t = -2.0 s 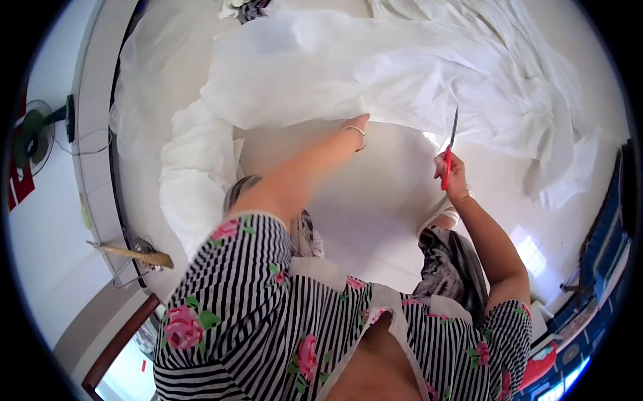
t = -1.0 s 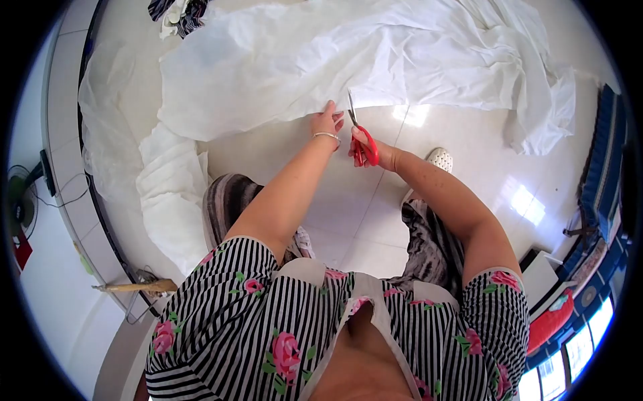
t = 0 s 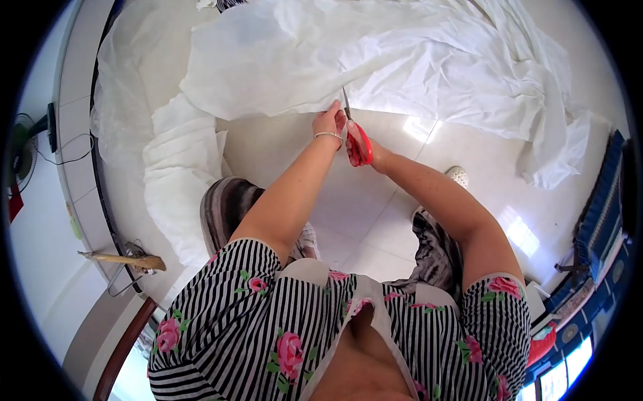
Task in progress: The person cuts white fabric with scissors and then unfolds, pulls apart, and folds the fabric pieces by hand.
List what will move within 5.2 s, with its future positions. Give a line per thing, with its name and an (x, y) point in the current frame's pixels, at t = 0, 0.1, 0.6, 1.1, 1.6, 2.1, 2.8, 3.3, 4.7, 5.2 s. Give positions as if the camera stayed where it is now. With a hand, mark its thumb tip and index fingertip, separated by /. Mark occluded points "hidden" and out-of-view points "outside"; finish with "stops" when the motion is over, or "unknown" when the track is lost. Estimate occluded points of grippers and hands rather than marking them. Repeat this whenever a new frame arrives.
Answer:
red-handled scissors: (355, 130) (355, 133) (456, 184) (476, 169) (483, 157) (478, 161) (542, 148) (494, 171) (528, 149) (537, 143)
white fabric sheet: (337, 62) (341, 63) (396, 74) (439, 76) (462, 84) (465, 89) (466, 108) (464, 104) (490, 102) (467, 98)
left hand: (334, 100)/(335, 107) (334, 101)/(335, 107) (307, 99)/(315, 105) (434, 138)/(432, 131) (458, 125)/(457, 122) (450, 123)/(449, 119) (301, 71)/(303, 66) (468, 127)/(476, 121) (401, 92)/(411, 88) (361, 100)/(368, 93)
right hand: (350, 123)/(349, 152) (349, 127)/(352, 155) (449, 180)/(441, 185) (480, 165)/(462, 185) (488, 154)/(467, 170) (476, 160)/(469, 177) (532, 141)/(533, 144) (496, 168)/(480, 174) (530, 142)/(525, 141) (529, 144)/(537, 144)

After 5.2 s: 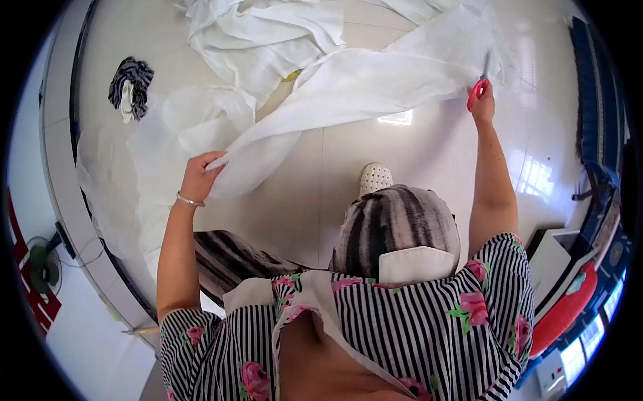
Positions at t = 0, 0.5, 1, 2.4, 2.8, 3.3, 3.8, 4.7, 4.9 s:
red-handled scissors: (482, 82) (515, 63) (463, 46) (516, 45) (454, 64) (421, 53) (520, 18) (475, 132) (483, 124)
white fabric sheet: (342, 90) (329, 111) (324, 99) (327, 89) (306, 81) (310, 91) (290, 62) (361, 73) (368, 73)
left hand: (220, 167)/(224, 157) (211, 162)/(215, 153) (197, 160)/(194, 151) (227, 63)/(233, 54) (185, 61)/(188, 60) (199, 156)/(210, 139) (157, 49)/(166, 23) (376, 136)/(373, 138) (377, 105)/(375, 109)
right hand: (473, 88)/(484, 83) (509, 61)/(511, 58) (455, 55)/(467, 44) (500, 46)/(512, 50) (438, 61)/(443, 61) (421, 36)/(406, 23) (516, 12)/(508, 11) (460, 123)/(463, 132) (468, 118)/(473, 123)

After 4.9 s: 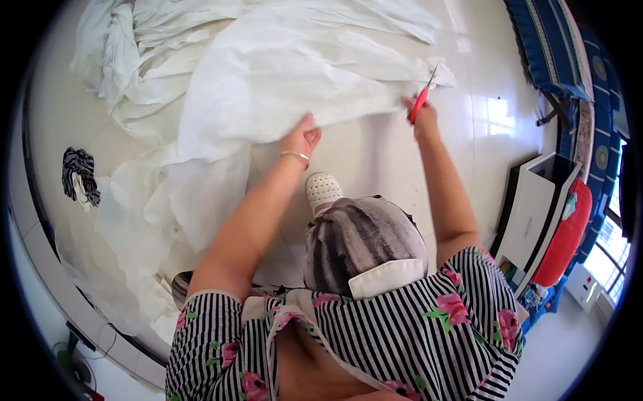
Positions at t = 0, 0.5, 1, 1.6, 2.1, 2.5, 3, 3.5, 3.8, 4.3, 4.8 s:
red-handled scissors: (422, 97) (441, 116) (373, 182) (368, 174) (387, 182) (387, 182) (387, 182) (387, 182) hidden hidden hidden
white fabric sheet: (291, 85) (315, 88) (318, 90) (307, 94) (318, 93) (284, 95) (299, 109) (168, 199) (176, 165) (245, 107) (263, 135)
white fabric piece: hidden hidden hidden hidden hidden hidden hidden (457, 137) (428, 130) (327, 190) (327, 190)
left hand: (309, 114)/(310, 118) (331, 136)/(327, 139) (328, 134)/(324, 141) (324, 136)/(320, 141) (328, 134)/(327, 139) (337, 157)/(323, 129) (335, 159)/(334, 155) (92, 252)/(93, 248) (118, 175)/(116, 164) (190, 155)/(155, 124) (276, 180)/(270, 175)
right hand: (406, 94)/(413, 96) (430, 116)/(433, 118) (372, 186)/(368, 199) (361, 182)/(369, 190) (377, 162)/(384, 146) (368, 134)/(363, 126) (375, 124)/(383, 126) (508, 102)/(510, 110) (446, 42)/(459, 28) (378, 15)/(375, 10) (420, 82)/(443, 70)

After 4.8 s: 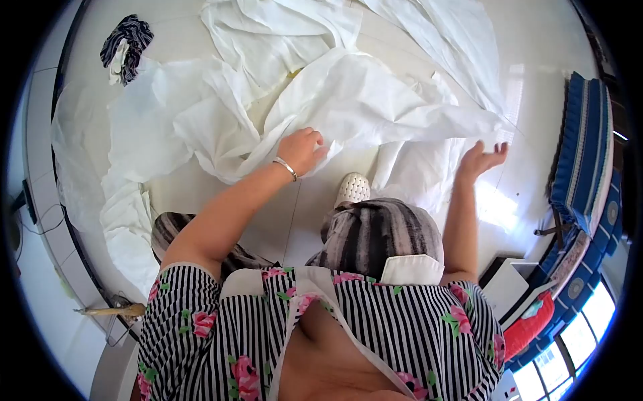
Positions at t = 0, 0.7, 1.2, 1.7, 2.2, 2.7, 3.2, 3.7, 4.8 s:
white fabric sheet: (321, 110) (314, 111) (173, 143) (306, 119) (270, 105) (263, 100) (251, 127) (150, 139) (219, 97)
white fabric piece: hidden hidden (483, 179) (396, 193) (396, 193) (396, 193) (396, 193) (396, 193) hidden
white fabric piece: hidden hidden hidden hidden hidden hidden hidden (503, 162) (434, 107)
left hand: (322, 152)/(319, 144) (332, 151)/(332, 146) (111, 137)/(113, 132) (327, 23)/(336, 1) (302, 163)/(311, 121) (306, 112)/(308, 110) (219, 141)/(217, 152) (110, 126)/(111, 122) (287, 110)/(279, 98)
right hand: (478, 139)/(499, 140) (370, 127)/(374, 127) (526, 165)/(530, 167) (402, 82)/(393, 72) (454, 89)/(467, 75) (341, 85)/(351, 96) (481, 100)/(481, 101) (539, 134)/(540, 137) (311, 78)/(312, 61)

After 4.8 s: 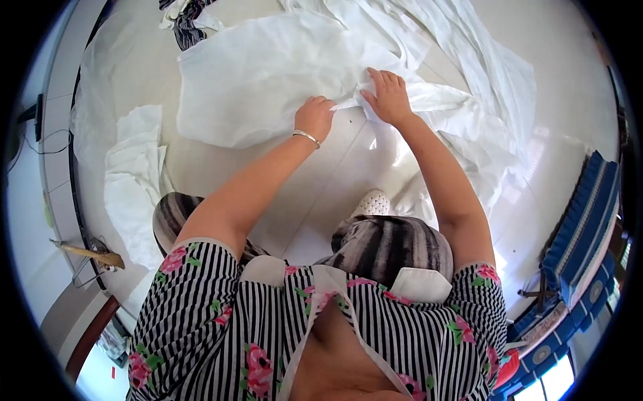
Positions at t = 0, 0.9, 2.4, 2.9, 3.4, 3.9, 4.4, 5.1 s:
red-handled scissors: hidden hidden hidden hidden hidden (262, 145) (244, 125) (277, 158)
white fabric sheet: (276, 80) (163, 167) (207, 122) (188, 127) (174, 131) (174, 136) (172, 134) (212, 119)
white fabric piece: hidden (503, 174) (340, 137) stops
left hand: (335, 114)/(332, 100) (92, 136)/(90, 135) (258, 121)/(254, 101) (253, 115)/(253, 112) (237, 107)/(235, 106) (235, 101)/(232, 99) (239, 104)/(236, 103) (190, 109)/(189, 106)
right hand: (367, 92)/(372, 77) (558, 146)/(561, 156) (422, 242)/(430, 241) (434, 241)/(439, 239) (439, 202)/(441, 190) (286, 127)/(297, 154) (264, 100)/(275, 124) (316, 123)/(320, 109)

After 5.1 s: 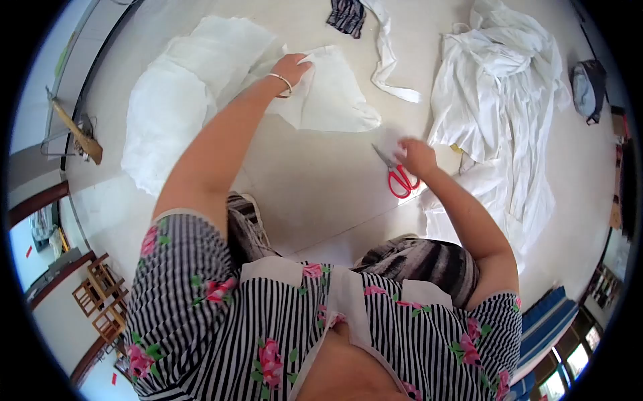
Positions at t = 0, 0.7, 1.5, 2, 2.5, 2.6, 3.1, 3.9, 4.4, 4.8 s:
white fabric sheet: (327, 92) (335, 117) (353, 155) (311, 83) (106, 66) (72, 145) (150, 79) stops
white fabric piece: (472, 200) (472, 200) (472, 200) (472, 200) hidden hidden hidden (485, 159) (358, 86) outside
left hand: (304, 66)/(300, 61) (282, 107)/(282, 78) (339, 114)/(341, 122) (222, 3)/(224, 4) (22, 181)/(24, 174) (81, 228)/(84, 226) (175, 199)/(167, 189) (341, 93)/(341, 82) (287, 97)/(274, 96) (210, 108)/(219, 88)
right hand: (396, 155)/(404, 146) (367, 119)/(363, 115) (368, 132)/(372, 124) (437, 93)/(439, 95) outside (180, 9)/(165, 11) (338, 45)/(325, 33) (418, 140)/(422, 146) (418, 126)/(430, 89) (306, 59)/(281, 25)

